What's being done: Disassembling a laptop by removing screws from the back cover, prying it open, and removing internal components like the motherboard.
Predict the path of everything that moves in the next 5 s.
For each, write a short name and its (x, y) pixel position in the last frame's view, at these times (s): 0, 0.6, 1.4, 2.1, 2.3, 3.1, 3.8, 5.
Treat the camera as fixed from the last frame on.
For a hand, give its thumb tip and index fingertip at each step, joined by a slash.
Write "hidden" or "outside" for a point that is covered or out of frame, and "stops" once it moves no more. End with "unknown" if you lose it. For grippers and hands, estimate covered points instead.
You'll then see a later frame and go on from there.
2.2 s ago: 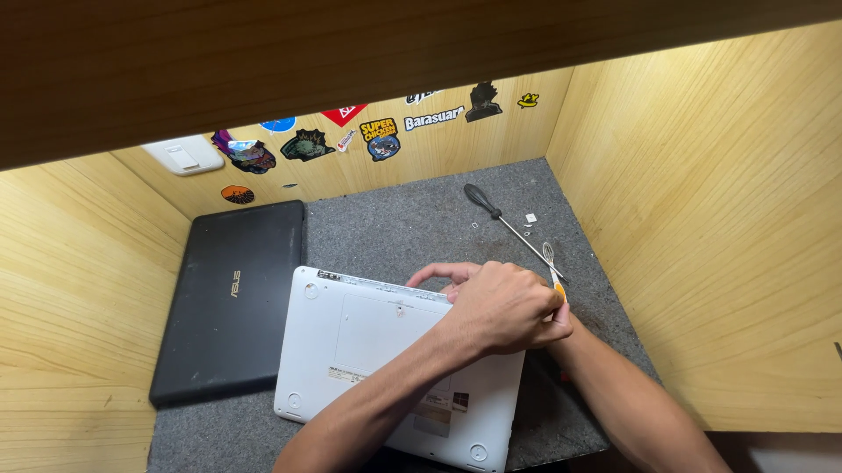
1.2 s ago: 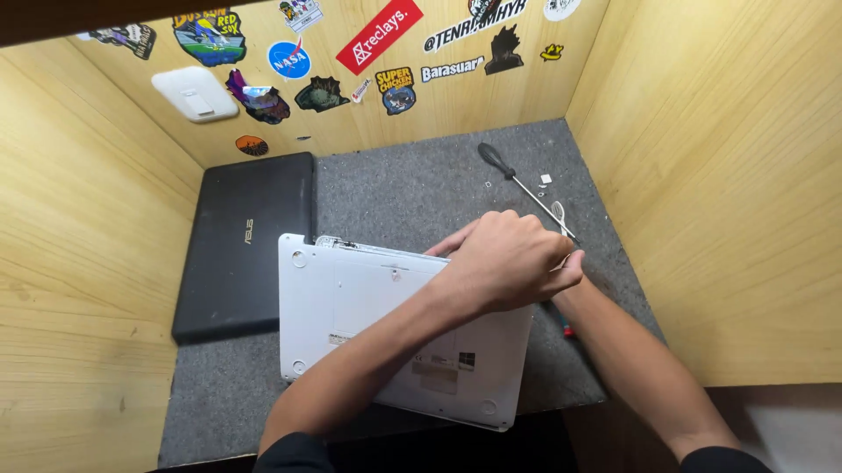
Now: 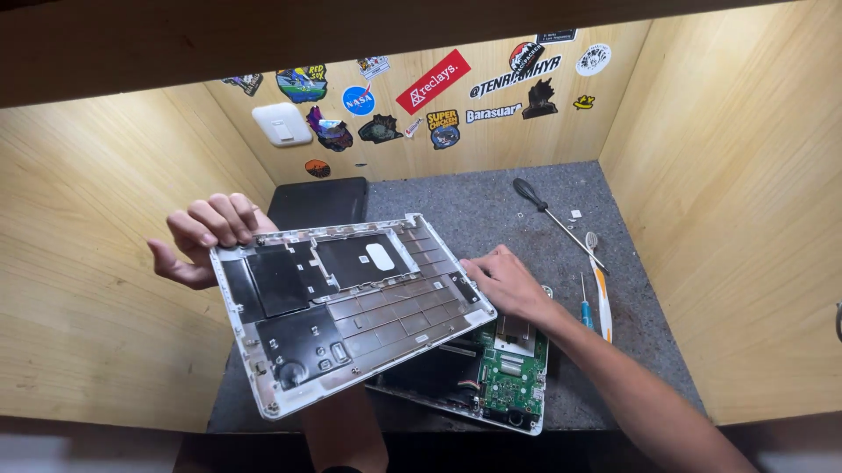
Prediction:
white laptop back cover: (353, 305) (439, 216) (425, 151) stops
white laptop body: (454, 357) (454, 357) (454, 357) (454, 357) (447, 337) (452, 329) stops
left hand: (149, 249)/(215, 246) (327, 186)/(340, 179) (350, 175)/(334, 140) (352, 191)/(355, 176) (450, 280)/(449, 263) (434, 266)/(421, 269) (431, 266)/(418, 268) (434, 266)/(427, 268)
right hand: (463, 260)/(483, 291) (516, 207)/(508, 210) (502, 147)/(499, 150) (572, 322)/(567, 319) (564, 354)/(559, 339) (543, 324)/(544, 326) (594, 300)/(595, 305) (563, 225)/(563, 225)

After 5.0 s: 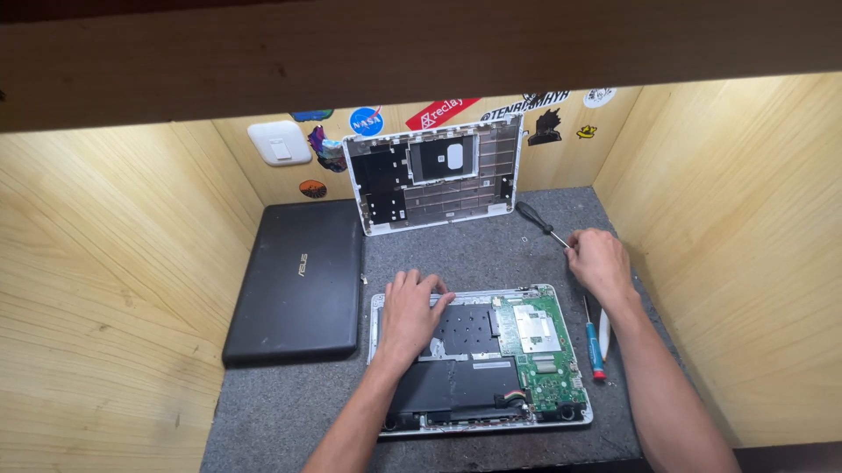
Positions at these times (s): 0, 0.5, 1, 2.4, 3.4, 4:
black-handled screwdriver: (555, 236) (573, 205) (568, 226) (565, 242) (598, 229) (625, 236)
left hand: (452, 296)/(442, 298) (523, 280)/(525, 261) (554, 277)/(559, 272) (558, 288)/(550, 275) (547, 276)/(547, 257) (516, 264)/(516, 261)
right hand: (571, 253)/(569, 252) (567, 226)/(561, 221) (555, 245)/(552, 240) (550, 260)/(547, 256) (570, 243)/(564, 249) (589, 235)/(580, 238)

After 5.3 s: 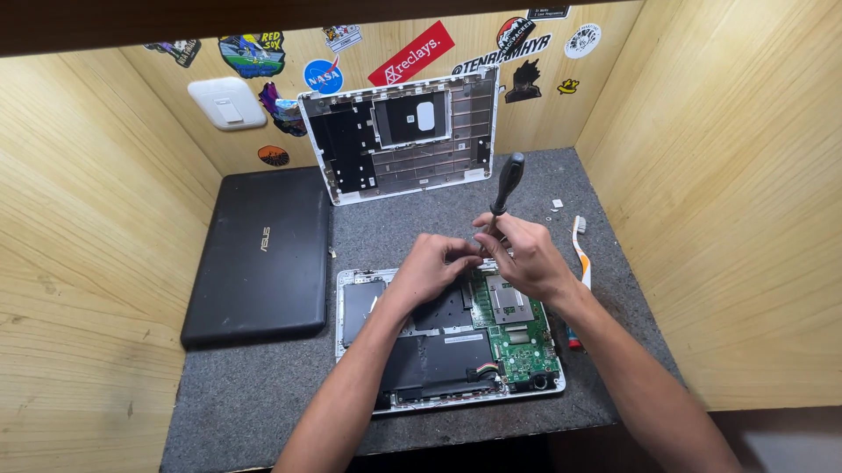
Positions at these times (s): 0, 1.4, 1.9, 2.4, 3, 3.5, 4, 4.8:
black-handled screwdriver: (496, 217) (492, 220) (492, 219) (498, 213) (575, 183) (551, 195) (542, 199) (548, 194)
left hand: (479, 262)/(487, 255) (480, 264)/(477, 261) (487, 263)/(479, 256) (491, 262)/(488, 244) (481, 248)/(490, 232) (486, 235)/(494, 224) stops
right hand: (482, 233)/(476, 224) (477, 242)/(465, 231) (468, 237)/(469, 226) (485, 230)/(476, 210) (549, 189)/(548, 174) (537, 200)/(532, 186) (532, 204)/(528, 193) (533, 199)/(530, 196)

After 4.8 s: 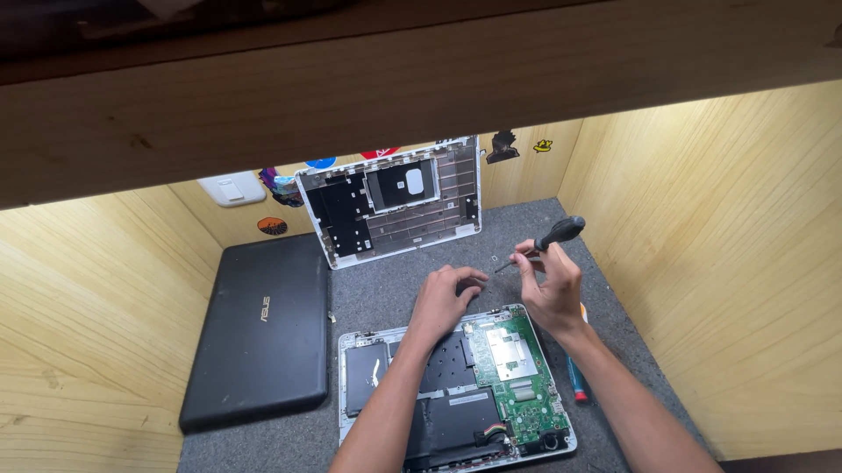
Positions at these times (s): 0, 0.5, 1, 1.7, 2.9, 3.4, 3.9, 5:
black-handled screwdriver: (534, 248) (545, 248) (492, 310) (483, 319) (485, 324) (481, 336) (483, 316) (489, 318)
left hand: (474, 293)/(484, 284) (471, 282)/(479, 271) (478, 353)/(491, 349) (481, 361)/(486, 354) (480, 361)/(489, 354) (483, 366)/(486, 363) (499, 367)/(488, 359) (492, 365)/(484, 362)
right hand: (521, 254)/(517, 251) (526, 253)/(524, 251) (477, 323)/(478, 327) (474, 327)/(473, 333) (474, 331)/(472, 338) (474, 342)/(463, 351) (470, 341)/(465, 337) (475, 334)/(464, 329)

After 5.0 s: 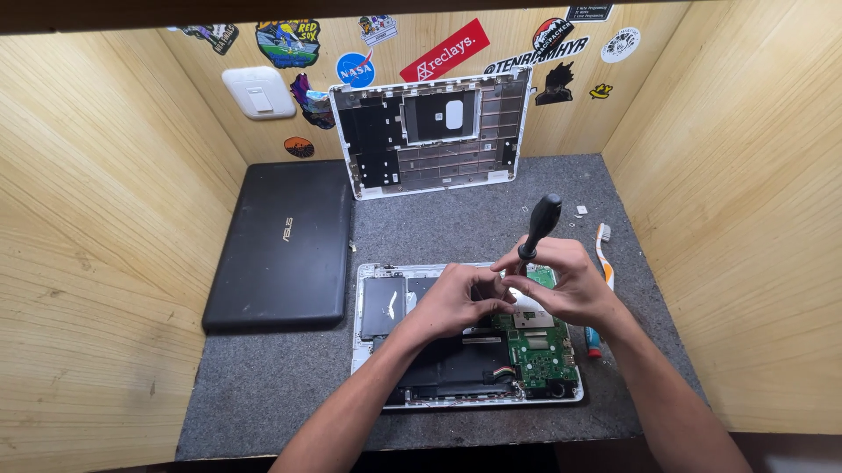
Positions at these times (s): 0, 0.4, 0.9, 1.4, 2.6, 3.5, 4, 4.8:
black-handled screwdriver: (522, 261) (520, 258) (516, 260) (562, 231) (656, 295) (612, 282) (606, 282) (603, 282)
left hand: (514, 311)/(506, 307) (502, 303)/(514, 301) (506, 312)/(504, 295) (495, 294)/(500, 285) (553, 289)/(563, 275) (576, 307)/(578, 309) stops
right hand: (504, 276)/(494, 270) (512, 275)/(499, 272) (509, 275)/(499, 268) (534, 249)/(532, 236) (626, 298)/(622, 293) (596, 285)/(594, 287) stops

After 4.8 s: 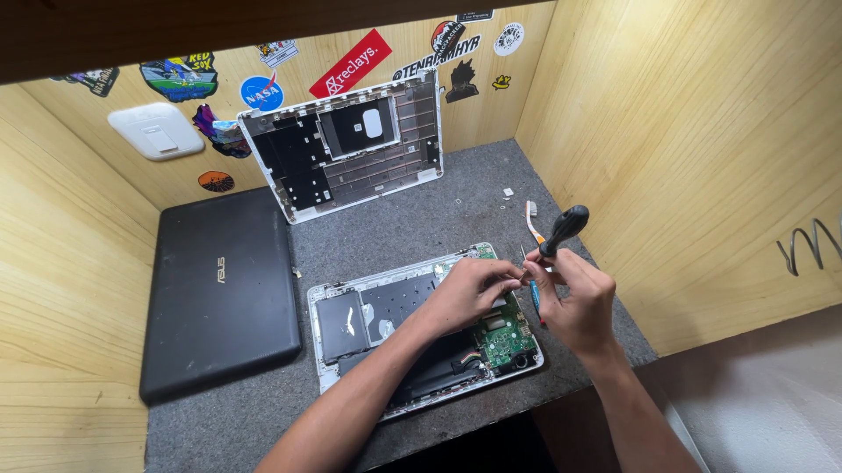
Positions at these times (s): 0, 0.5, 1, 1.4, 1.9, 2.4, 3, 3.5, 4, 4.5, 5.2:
black-handled screwdriver: (542, 255) (532, 258) (556, 246) (534, 253) (534, 260) (570, 255) (631, 311) (609, 321) (586, 324) (581, 321) (575, 317)
left hand: (521, 282)/(526, 285) (517, 287)/(522, 290) (536, 289)/(529, 281) (526, 289)/(529, 282) (527, 296)/(525, 289) (504, 294)/(508, 280) (430, 236)/(432, 235) (545, 348)/(555, 335) (542, 349)/(542, 343) (538, 349)/(543, 343) (540, 349)/(551, 343)
right hand: (532, 260)/(530, 260) (525, 264)/(518, 263) (528, 271)/(527, 257) (522, 270)/(521, 254) (523, 272)/(510, 264) (542, 264)/(536, 253) (596, 290)/(594, 282) (583, 325)/(572, 330) (561, 327)/(562, 324) (555, 327)/(554, 324) (553, 330)/(543, 321)

